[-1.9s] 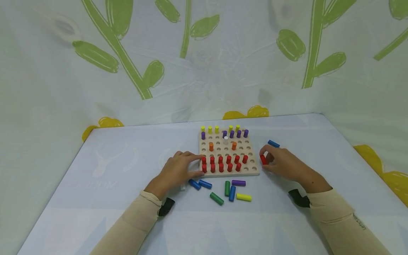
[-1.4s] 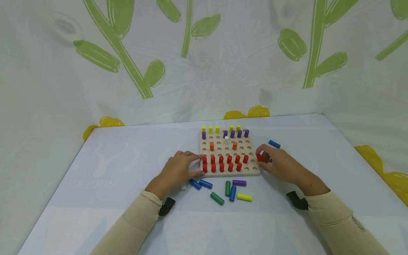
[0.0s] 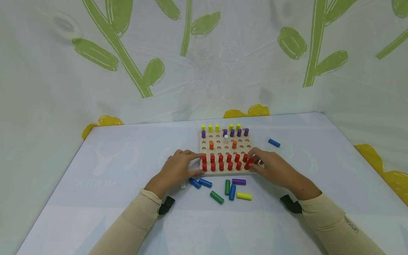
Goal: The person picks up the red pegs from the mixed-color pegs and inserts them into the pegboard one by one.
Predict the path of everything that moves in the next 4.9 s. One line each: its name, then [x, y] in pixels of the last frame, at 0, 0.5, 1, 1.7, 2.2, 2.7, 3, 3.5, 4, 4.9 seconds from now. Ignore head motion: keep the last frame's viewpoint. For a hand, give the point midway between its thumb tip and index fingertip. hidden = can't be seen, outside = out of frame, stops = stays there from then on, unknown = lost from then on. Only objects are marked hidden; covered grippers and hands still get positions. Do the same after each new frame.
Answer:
red wooden peg: hidden hidden hidden [278, 164] [278, 164] [279, 163] [278, 163] [275, 161] [273, 158] [259, 156]
right hand: [247, 165] [247, 166] [248, 164] [277, 157] [278, 162] [277, 165] [276, 165] [272, 165] [269, 161] [257, 158]

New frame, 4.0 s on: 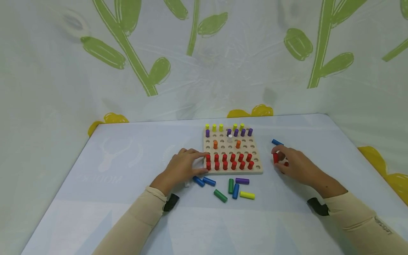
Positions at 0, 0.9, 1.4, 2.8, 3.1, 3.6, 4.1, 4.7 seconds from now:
red wooden peg: [276, 158] [263, 157] [260, 156] stops
right hand: [273, 161] [261, 158] [258, 158] [255, 160] [257, 159] [271, 160] [278, 165] [283, 168]

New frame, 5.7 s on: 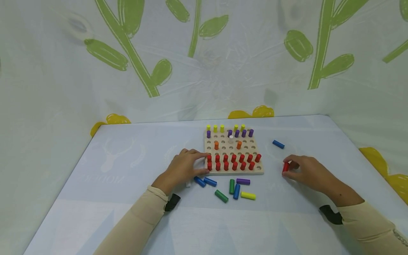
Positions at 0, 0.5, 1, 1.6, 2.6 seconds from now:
red wooden peg: [286, 168] [283, 168] [276, 167] [267, 165] [261, 164]
right hand: [283, 172] [280, 171] [272, 171] [263, 168] [258, 169]

